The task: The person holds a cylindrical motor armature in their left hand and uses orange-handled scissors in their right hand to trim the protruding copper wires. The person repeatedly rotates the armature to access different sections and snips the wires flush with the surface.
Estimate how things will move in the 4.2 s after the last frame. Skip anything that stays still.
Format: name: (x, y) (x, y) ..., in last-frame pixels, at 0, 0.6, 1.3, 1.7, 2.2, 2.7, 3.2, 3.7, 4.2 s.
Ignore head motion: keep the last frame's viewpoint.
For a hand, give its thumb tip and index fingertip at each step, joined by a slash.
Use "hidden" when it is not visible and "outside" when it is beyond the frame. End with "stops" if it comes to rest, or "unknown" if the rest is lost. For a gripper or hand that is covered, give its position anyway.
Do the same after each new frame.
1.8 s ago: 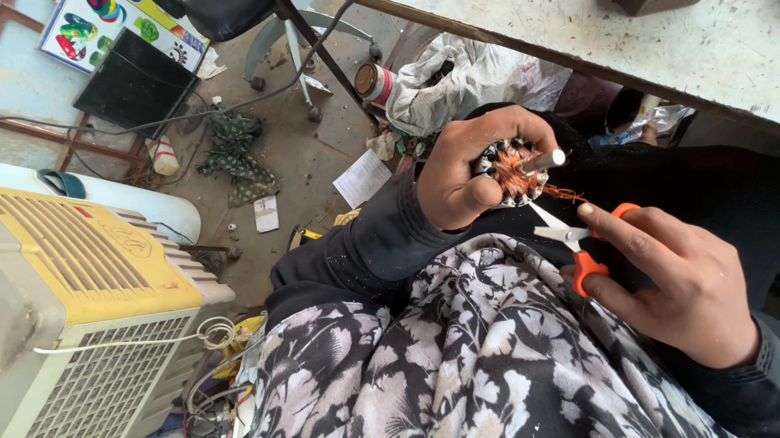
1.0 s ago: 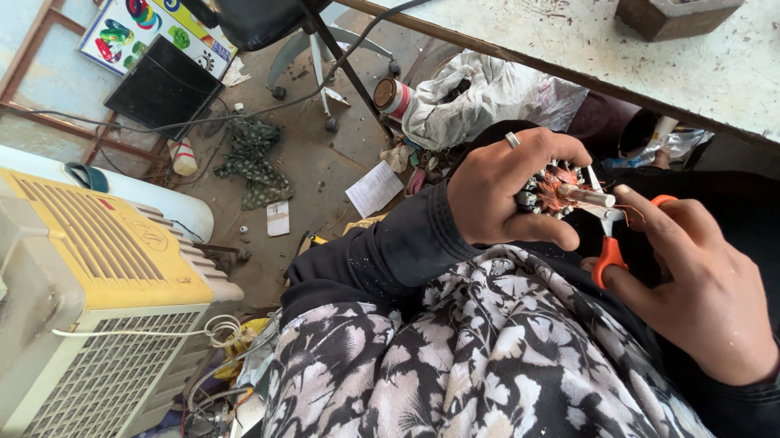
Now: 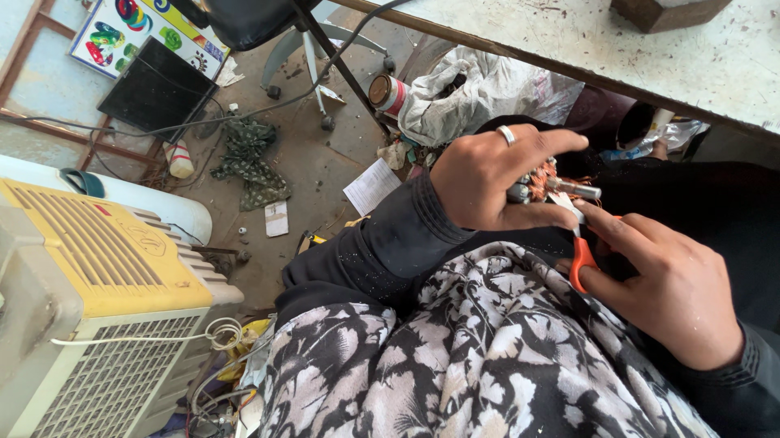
copper-wound motor armature: (533, 181) (539, 177) (541, 186) (536, 183) (553, 150) (531, 166) (520, 189) (496, 173) (533, 194)
orange-handled scissors: (579, 227) (600, 227) (585, 232) (582, 234) (626, 215) (586, 243) (560, 232) (525, 210) (587, 241)
left hand: (572, 224)/(572, 135) (521, 190)/(568, 122) (557, 233)/(581, 127) (556, 226)/(578, 125) (566, 200)/(561, 98) (545, 200)/(555, 137) (543, 236)/(548, 162) (523, 193)/(511, 146) (551, 229)/(544, 163)
right hand: (585, 266)/(580, 205) (604, 275)/(608, 201) (587, 276)/(592, 209) (583, 271)/(588, 217) (605, 262)/(639, 187) (587, 284)/(578, 215) (552, 273)/(579, 219) (556, 253)/(571, 213) (592, 260)/(579, 200)

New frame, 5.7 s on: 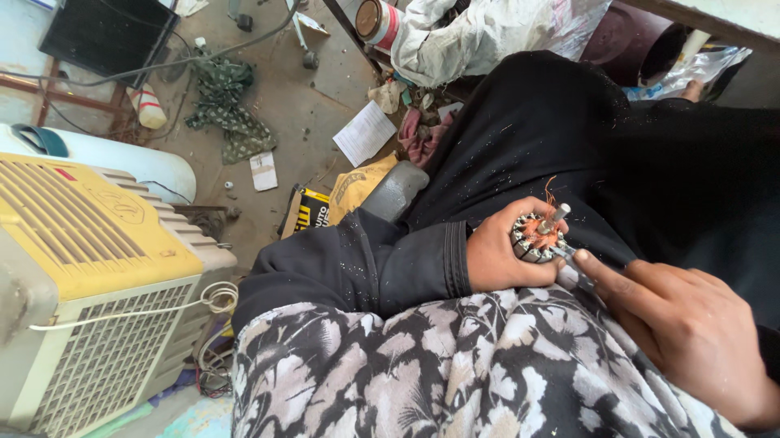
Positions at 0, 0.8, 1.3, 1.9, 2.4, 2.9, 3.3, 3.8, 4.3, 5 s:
copper-wound motor armature: (535, 237) (522, 214) (523, 213) (521, 206) (517, 206) (517, 207) (518, 206) (527, 212) (533, 226) (529, 235)
orange-handled scissors: (591, 273) (602, 274) (591, 258) (585, 258) (583, 252) (583, 252) (581, 249) (590, 250) (591, 259) (584, 267)
left hand: (558, 273)/(558, 222) (549, 244)/(550, 204) (549, 248)/(550, 204) (545, 243)/(547, 186) (544, 239)/(542, 185) (546, 238)/(544, 188) (544, 238)/(544, 187) (552, 244)/(553, 193) (556, 263)/(553, 216) (553, 268)/(555, 237)
right hand: (612, 305)/(587, 254) (592, 305)/(594, 243) (599, 286)/(588, 228) (605, 282)/(586, 237) (600, 279)/(585, 232) (601, 280)/(580, 233) (600, 278)/(582, 232) (606, 279)/(595, 234) (612, 289)/(595, 244) (609, 295)/(588, 249)

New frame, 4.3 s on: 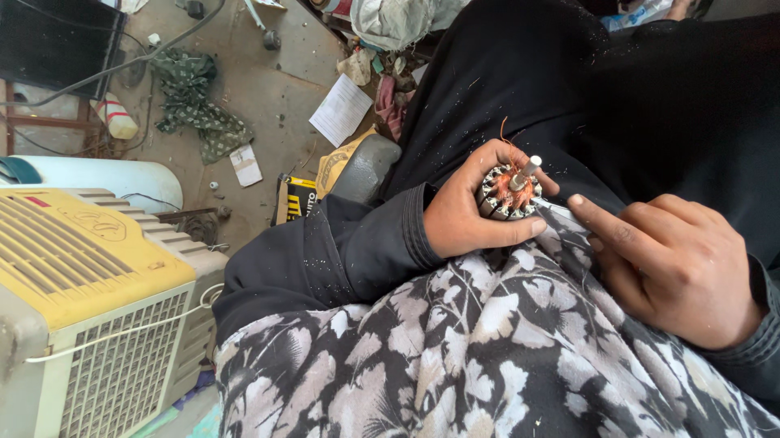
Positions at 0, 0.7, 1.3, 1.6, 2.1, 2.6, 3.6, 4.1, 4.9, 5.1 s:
copper-wound motor armature: (508, 193) (510, 202) (513, 208) (516, 213) (514, 210) (516, 215) (518, 216) (522, 222) (523, 228) (522, 230)
orange-handled scissors: (575, 219) (570, 228) (578, 235) (576, 232) (577, 231) (587, 237) (590, 239) (585, 247) (597, 251) (597, 255)
left hand: (535, 229)/(528, 179) (538, 233)/(537, 200) (544, 238)/(541, 203) (544, 243)/(544, 205) (543, 245)/(543, 208) (546, 248)/(547, 205) (549, 249)/(551, 203) (552, 253)/(552, 206) (552, 259)/(554, 214) (552, 261)/(557, 214)
right hand: (600, 248)/(577, 203) (599, 253)/(572, 209) (585, 252)/(573, 219) (602, 240)/(574, 213) (579, 242)/(560, 230) (589, 252)/(593, 228) (596, 254)/(602, 233) (584, 263)/(581, 242) (598, 269)/(605, 248) (600, 267)/(606, 246)

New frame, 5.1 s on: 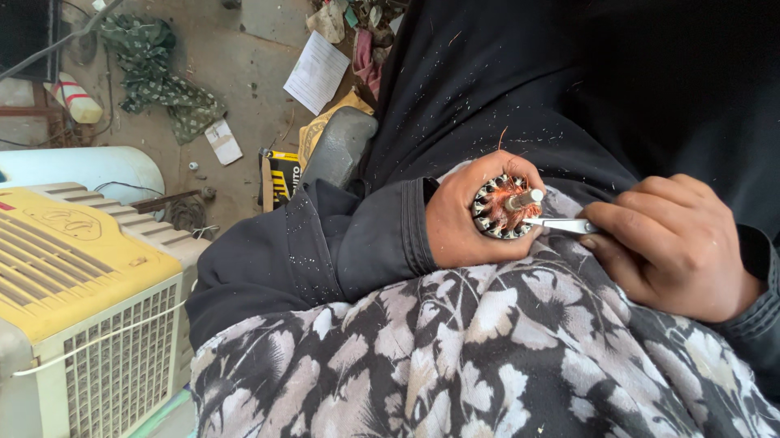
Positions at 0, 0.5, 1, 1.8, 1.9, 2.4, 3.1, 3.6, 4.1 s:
copper-wound motor armature: (505, 208) (520, 215) (512, 208) (509, 198) (476, 154) (429, 99) (451, 104) (493, 116) (510, 146)
orange-handled scissors: (585, 226) (576, 237) (594, 233) (594, 229) (662, 218) (640, 173) (616, 177) (576, 135) (576, 147)
left hand: (537, 238)/(540, 188) (542, 250)/(552, 195) (538, 240)/(546, 187) (536, 237)/(541, 180) (515, 188)/(506, 137) (420, 63)/(474, 72) (444, 74)/(477, 78) (513, 150)/(510, 105) (535, 193)/(519, 117)
right hand: (588, 238)/(594, 216) (583, 255)/(591, 228) (594, 251)/(604, 224) (606, 253)/(616, 229) (633, 234)/(633, 210) (626, 190)/(593, 155) (583, 202)/(586, 184) (529, 175)/(557, 136) (544, 173)/(550, 150)

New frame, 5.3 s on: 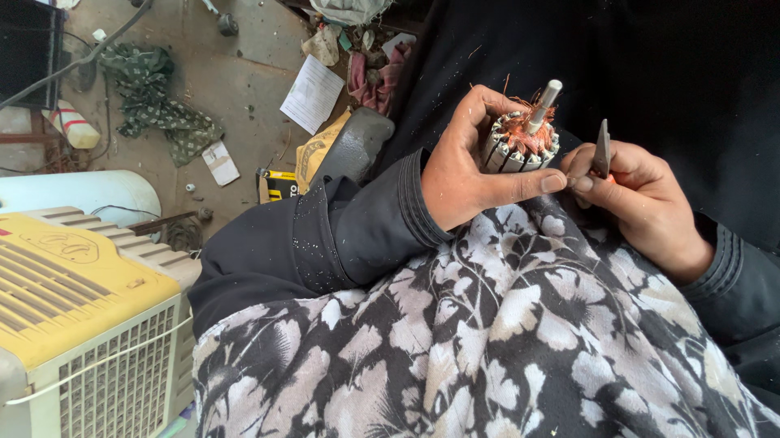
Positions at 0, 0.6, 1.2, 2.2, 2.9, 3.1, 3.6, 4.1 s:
copper-wound motor armature: (519, 145) (531, 161) (519, 164) (548, 206) (555, 211) (557, 211) (554, 208) (553, 202)
orange-handled scissors: (602, 164) (627, 164) (653, 229) (615, 238) (614, 250) (628, 245) (622, 236) (636, 198)
left hand: (549, 186)/(525, 118) (548, 214)/(549, 137) (543, 201)/(546, 120) (548, 233)/(594, 175) (553, 244)/(596, 184) (551, 240)/(601, 184) (550, 239)/(597, 177) (549, 237)/(594, 168)
right hand: (581, 182)/(576, 188) (602, 178)/(593, 172) (635, 226)/(629, 203) (613, 242)/(581, 219) (604, 241)/(588, 226) (616, 242)/(600, 229) (608, 236)/(599, 221) (612, 218)/(604, 219)

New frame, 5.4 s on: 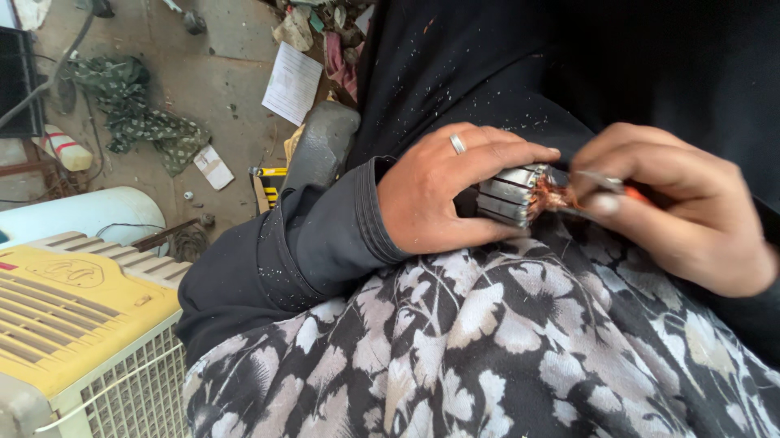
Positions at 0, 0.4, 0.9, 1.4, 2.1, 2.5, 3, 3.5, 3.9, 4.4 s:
copper-wound motor armature: (513, 195) (490, 174) (510, 184) (507, 187) (518, 191) (515, 201) (513, 194) (513, 198) (516, 199) (489, 200)
orange-handled scissors: (617, 186) (611, 167) (586, 168) (591, 167) (583, 201) (621, 157) (586, 217) (602, 189) (586, 197) (615, 192)
left hand: (518, 240)/(542, 150) (470, 191)/(522, 150) (508, 210)/(530, 158) (514, 225)/(525, 160) (539, 244)/(529, 153) (514, 250)/(533, 175) (524, 245)/(534, 163) (517, 241)/(531, 169) (520, 247)/(533, 174) (486, 236)/(521, 177)
right hand: (592, 204)/(582, 195) (565, 205)/(571, 154) (566, 184)/(564, 167) (556, 199)/(560, 168) (559, 203)/(592, 178) (586, 172)/(592, 160) (562, 219)/(576, 189) (586, 202)/(589, 166) (576, 200)/(594, 172) (583, 242)/(589, 163)

